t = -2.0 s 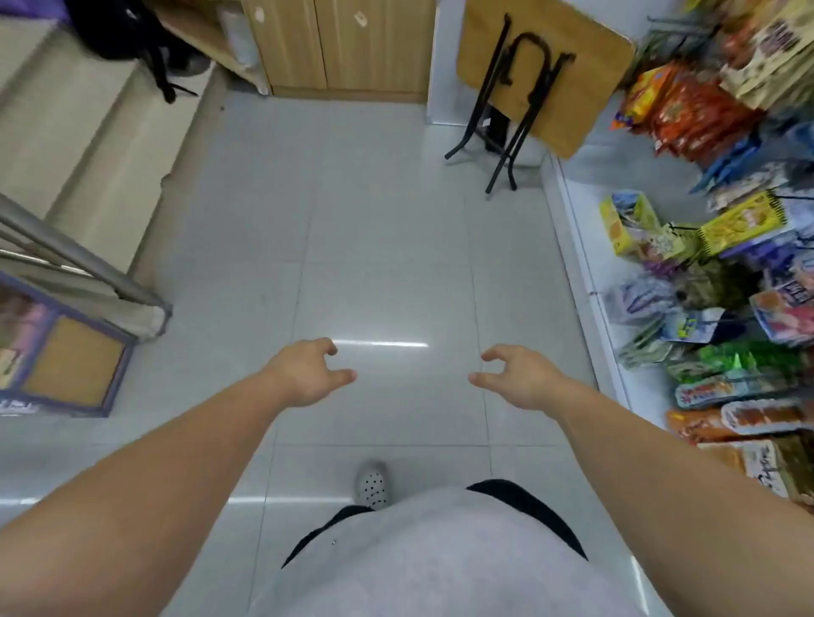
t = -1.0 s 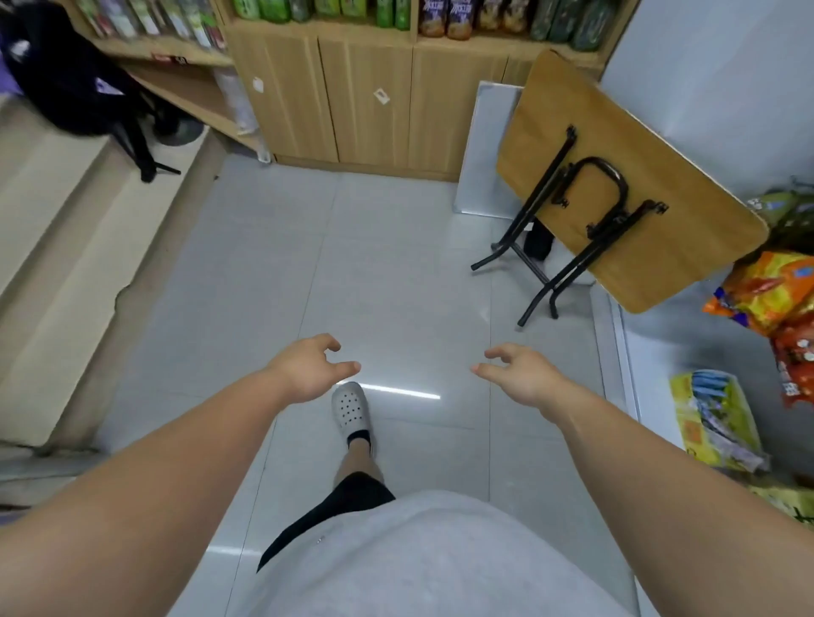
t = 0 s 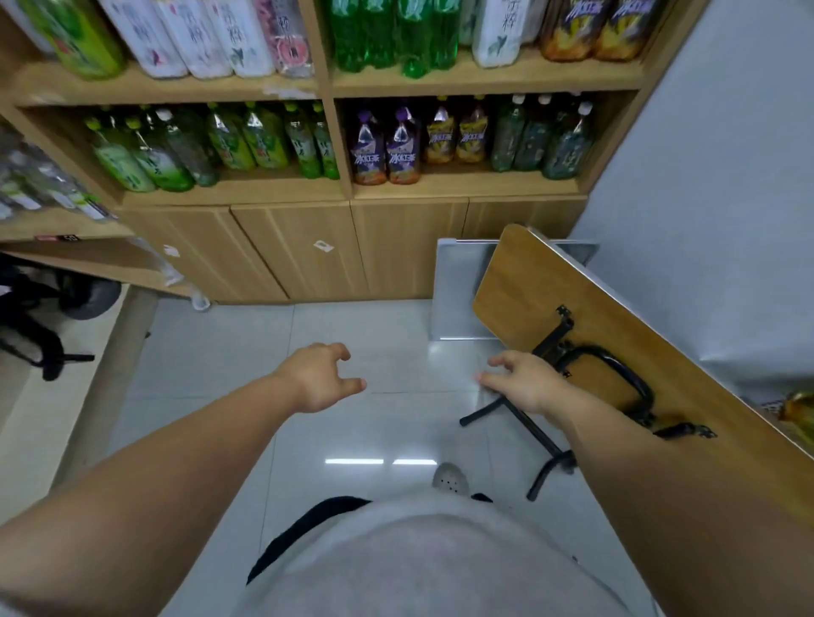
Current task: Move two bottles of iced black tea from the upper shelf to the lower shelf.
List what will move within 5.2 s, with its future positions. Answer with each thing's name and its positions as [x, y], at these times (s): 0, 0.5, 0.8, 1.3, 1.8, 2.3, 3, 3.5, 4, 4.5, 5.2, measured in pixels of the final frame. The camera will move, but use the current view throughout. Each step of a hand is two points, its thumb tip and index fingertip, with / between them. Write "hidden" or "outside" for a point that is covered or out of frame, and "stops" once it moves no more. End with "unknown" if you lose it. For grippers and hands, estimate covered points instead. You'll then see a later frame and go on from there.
yellow-capped iced black tea bottle: [574, 25] [574, 25] [574, 25] [574, 25] [580, 13] [571, 22] [569, 27] [531, 47] [450, 84] [421, 146] [441, 162]
yellow-capped iced black tea bottle: [628, 25] [628, 25] [628, 25] [628, 25] [634, 8] [630, 9] [631, 12] [624, 32] [538, 108] [496, 145] [483, 163]
left hand: [365, 379]/[344, 355] [415, 219]/[404, 206] [456, 139]/[450, 131] [567, 27]/outside outside [589, 1]/outside [590, 13]/outside [542, 41]/outside [453, 83]/[449, 43] [425, 155]/[416, 120] [445, 167]/[432, 143]
right hand: [474, 371]/[487, 361] [493, 226]/[509, 231] [518, 153]/[532, 166] [618, 23]/[639, 18] outside outside [623, 2]/outside [614, 22]/outside [522, 101]/[563, 67] [488, 148]/[512, 113] [482, 171]/[495, 142]

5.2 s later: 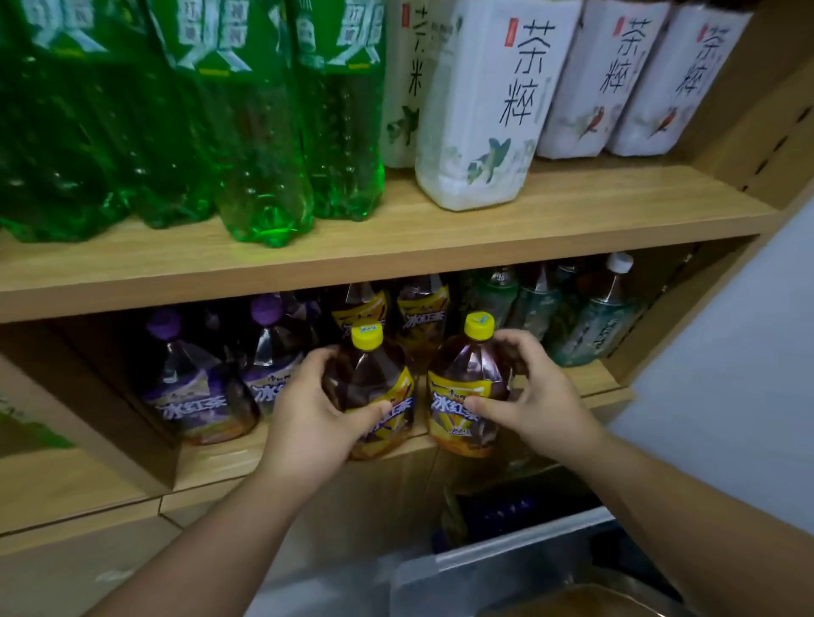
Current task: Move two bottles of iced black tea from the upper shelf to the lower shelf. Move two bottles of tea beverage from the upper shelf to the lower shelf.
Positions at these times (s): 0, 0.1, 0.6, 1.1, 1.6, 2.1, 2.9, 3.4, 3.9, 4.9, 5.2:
yellow-capped iced black tea bottle: [374, 394] [375, 393] [379, 406] [372, 384] [366, 366] [366, 368] [369, 352] [369, 352] hidden hidden hidden
yellow-capped iced black tea bottle: [469, 388] [468, 386] [464, 388] [461, 385] [459, 384] [430, 356] [454, 336] [454, 336] hidden hidden hidden
left hand: [387, 408]/[348, 354] [386, 405]/[349, 350] [380, 405]/[347, 341] [371, 404]/[374, 342] [361, 386]/[359, 330] [361, 386]/[347, 327] [372, 426]/[348, 352] unknown
right hand: [471, 405]/[488, 345] [469, 399]/[484, 340] [470, 387]/[483, 311] [470, 381]/[484, 308] [471, 380]/[485, 309] [442, 344]/[450, 285] [486, 369]/[495, 296] unknown

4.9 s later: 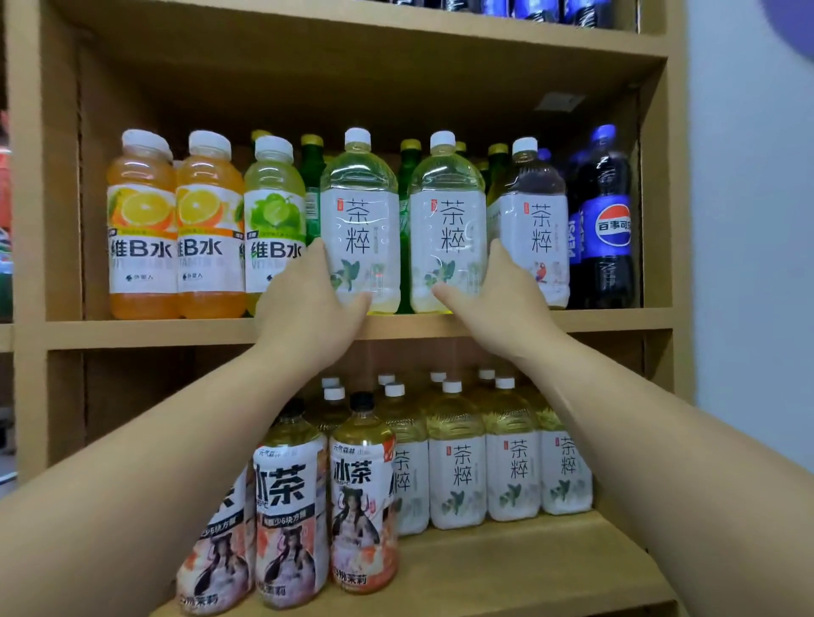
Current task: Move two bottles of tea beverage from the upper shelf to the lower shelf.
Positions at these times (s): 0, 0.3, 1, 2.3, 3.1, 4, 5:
pale tea bottle with green bird label: [360, 226] [363, 225] [370, 220] [500, 309] [508, 496] [501, 481] [511, 471]
pale tea bottle with green bird label: [446, 226] [441, 225] [453, 220] [611, 320] [594, 498] [596, 476] [596, 466]
left hand: [368, 289]/[340, 270] [376, 283]/[340, 262] [389, 241]/[357, 229] [511, 362]/[464, 281] [529, 544]/[469, 469] [519, 544]/[461, 460] [518, 521]/[475, 456]
right hand: [436, 283]/[476, 257] [434, 275]/[464, 265] [437, 262]/[472, 237] [574, 402]/[617, 317] [580, 558]/[613, 481] [567, 531]/[637, 481] [610, 548]/[624, 499]

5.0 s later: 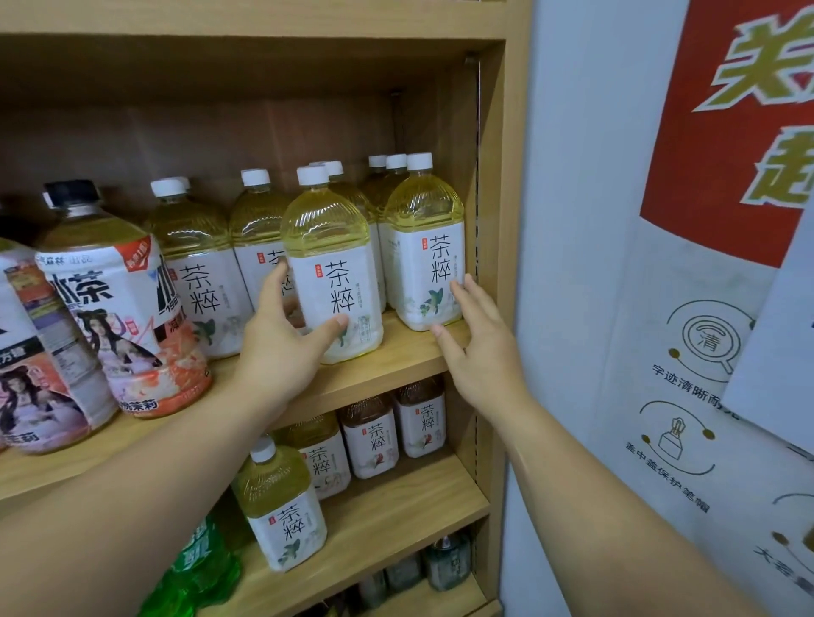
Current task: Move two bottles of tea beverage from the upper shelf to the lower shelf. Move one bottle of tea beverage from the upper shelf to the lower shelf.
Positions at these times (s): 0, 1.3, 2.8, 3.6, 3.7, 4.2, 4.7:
pale tea bottle with green bird label: [331, 267] [366, 296] stops
dark tea bottle with red bird label: outside outside outside [427, 439] [417, 470] [404, 476] [427, 440]
left hand: [342, 316]/[290, 258] outside outside [419, 492]/[384, 407] [411, 519]/[382, 441] [404, 512]/[378, 457] [424, 472]/[403, 438]
right hand: [438, 325]/[457, 279] outside outside [457, 512]/[468, 444] [445, 536]/[455, 471] [426, 520]/[435, 480] [443, 478]/[446, 469]

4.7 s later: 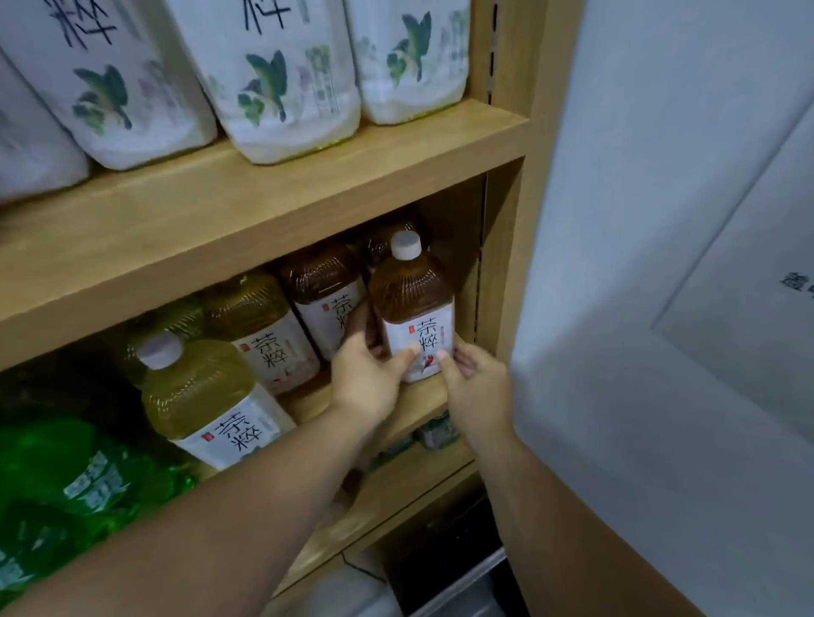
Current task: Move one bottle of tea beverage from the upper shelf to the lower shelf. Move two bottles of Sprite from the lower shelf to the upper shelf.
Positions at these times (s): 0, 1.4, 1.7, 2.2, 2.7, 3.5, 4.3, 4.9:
dark tea bottle with red bird label: [413, 309] [437, 290] stops
pale tea bottle with white label: [214, 405] [214, 403] [187, 409] [177, 412] stops
green Sprite bottle: [89, 483] [89, 483] [89, 483] [89, 483] [79, 465] [78, 526] hidden hidden
left hand: [413, 349]/[381, 310] [197, 465]/[146, 434] [198, 473]/[134, 436] [54, 563]/[42, 534] [28, 554]/outside [25, 594]/outside unknown
right hand: [438, 353]/[439, 341] [245, 435]/[251, 399] [218, 439]/[241, 409] [170, 442]/[197, 399] [55, 498]/[64, 375] [50, 594]/[59, 480] unknown

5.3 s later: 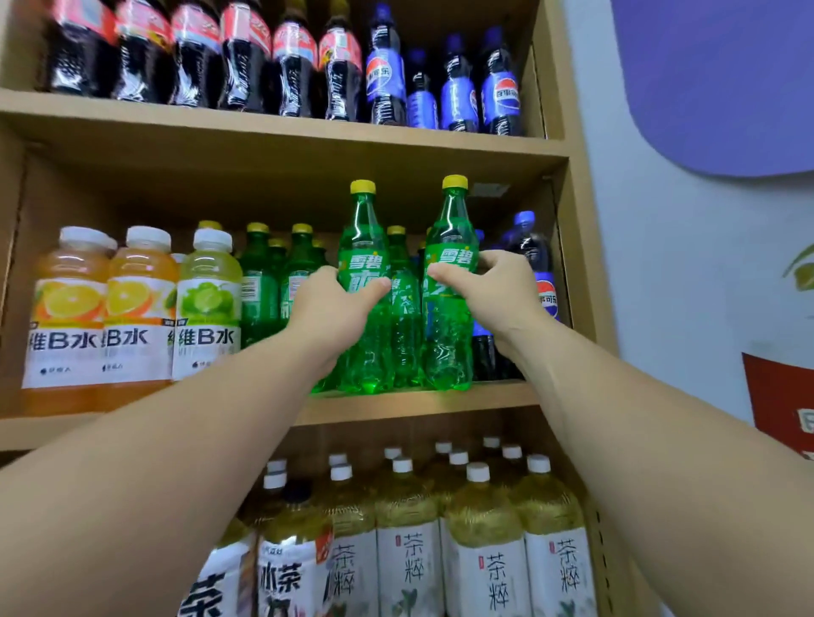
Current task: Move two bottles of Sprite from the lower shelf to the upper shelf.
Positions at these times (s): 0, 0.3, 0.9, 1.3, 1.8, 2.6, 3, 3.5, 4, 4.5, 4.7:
green Sprite bottle: [365, 290] [368, 300] [400, 301] [404, 303] [396, 310] hidden hidden hidden hidden hidden hidden
left hand: [386, 270]/[335, 265] [390, 292]/[335, 280] [410, 344]/[374, 297] [413, 345]/[378, 298] [354, 377]/[324, 317] outside outside outside outside outside outside
right hand: [426, 269]/[442, 275] [426, 277]/[439, 278] [447, 340]/[462, 320] [449, 338]/[455, 319] [458, 351]/[476, 322] outside outside outside outside outside outside

